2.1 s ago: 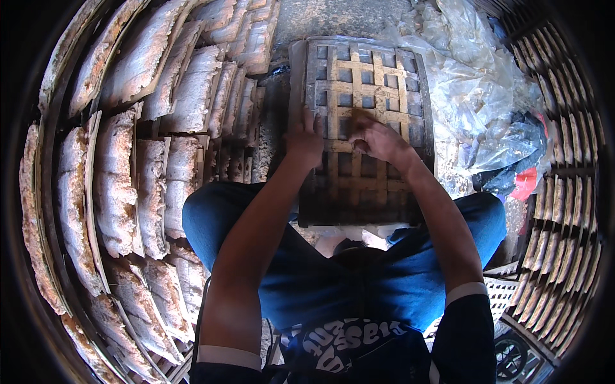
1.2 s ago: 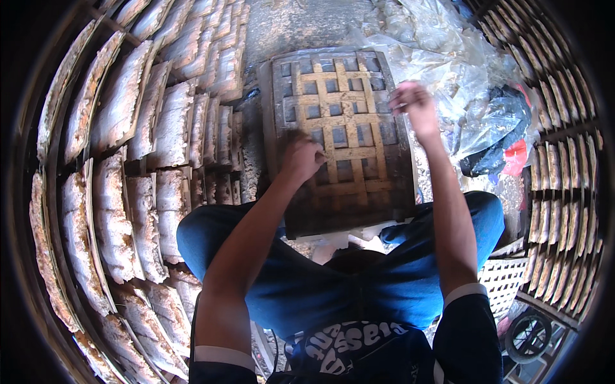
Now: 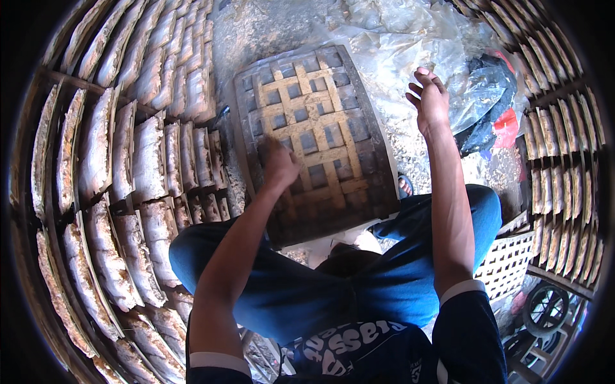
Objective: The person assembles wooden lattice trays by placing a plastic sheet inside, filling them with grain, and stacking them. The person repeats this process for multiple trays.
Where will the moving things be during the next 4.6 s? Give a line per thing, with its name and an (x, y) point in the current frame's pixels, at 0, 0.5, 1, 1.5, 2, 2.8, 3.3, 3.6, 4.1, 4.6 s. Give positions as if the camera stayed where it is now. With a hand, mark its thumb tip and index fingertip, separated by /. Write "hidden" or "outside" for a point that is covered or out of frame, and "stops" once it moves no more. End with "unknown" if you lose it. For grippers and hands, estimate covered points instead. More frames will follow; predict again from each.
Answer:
clear plastic sheet: (452, 94) (452, 94) (452, 94) (452, 94) (452, 94) (452, 94) (452, 94) (452, 94) (465, 104) (474, 83)
left hand: (291, 156)/(289, 155) (217, 123)/(194, 112) (285, 112)/(278, 100) (304, 102)/(296, 96) (303, 100)/(298, 101) (192, 148)/(179, 149) (182, 164)/(176, 166) (208, 203)/(206, 194) (216, 152)/(215, 149) (499, 81)/(487, 30)
right hand: (418, 72)/(416, 69) (373, 84)/(374, 79) (374, 143)/(377, 133) (370, 148)/(376, 139) (366, 147)/(371, 139) (497, 126)/(494, 119) (444, 173)/(448, 171) (437, 132)/(434, 127) (454, 131)/(454, 132) (515, 118)/(523, 121)

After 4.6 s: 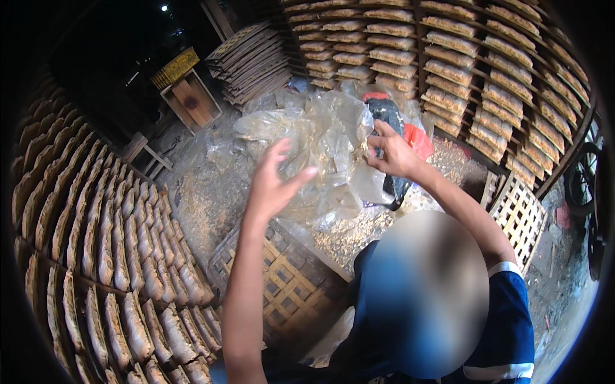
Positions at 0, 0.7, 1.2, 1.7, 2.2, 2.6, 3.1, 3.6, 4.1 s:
clear plastic sheet: (351, 154) (392, 184) (393, 154) (377, 158) (376, 179) (388, 171) (417, 147) (426, 164) (446, 154)
left hand: (312, 172)/(287, 143) (355, 149)/(349, 148) (385, 119)/(385, 114) (351, 114)/(351, 114) (374, 139)/(377, 132) (366, 139)/(357, 126) (359, 166)/(357, 160) (395, 131)/(381, 111) (342, 173)/(342, 169)
right hand: (370, 159)/(377, 153) (409, 151)/(409, 139) (406, 170)/(418, 118) (424, 161)/(426, 153) (378, 151)/(381, 130) (391, 122)/(403, 112) (417, 76)/(430, 72) (413, 103)/(428, 95) (490, 44)/(516, 54)

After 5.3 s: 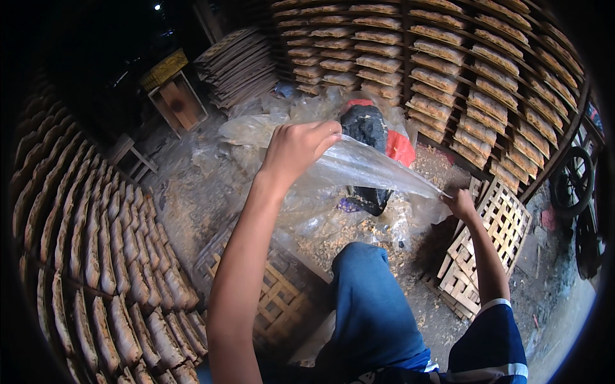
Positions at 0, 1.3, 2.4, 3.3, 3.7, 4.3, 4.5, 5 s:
clear plastic sheet: (365, 168) (354, 145) (345, 146) (377, 122) (416, 125) (425, 133) (406, 130) (271, 146)
left hand: (337, 140)/(336, 130) (327, 157)/(327, 139) (313, 147)/(310, 129) (336, 149)/(333, 143) (362, 171)/(339, 120) (306, 185)/(296, 170) (337, 177)/(325, 155) (202, 214)/(212, 215)
right hand: (439, 199)/(441, 192) (383, 122)/(381, 112) (377, 161)/(372, 116) (424, 92)/(426, 85) (457, 101)/(458, 96) (499, 82)/(492, 81) (464, 71)/(455, 67) (356, 49)/(359, 39)

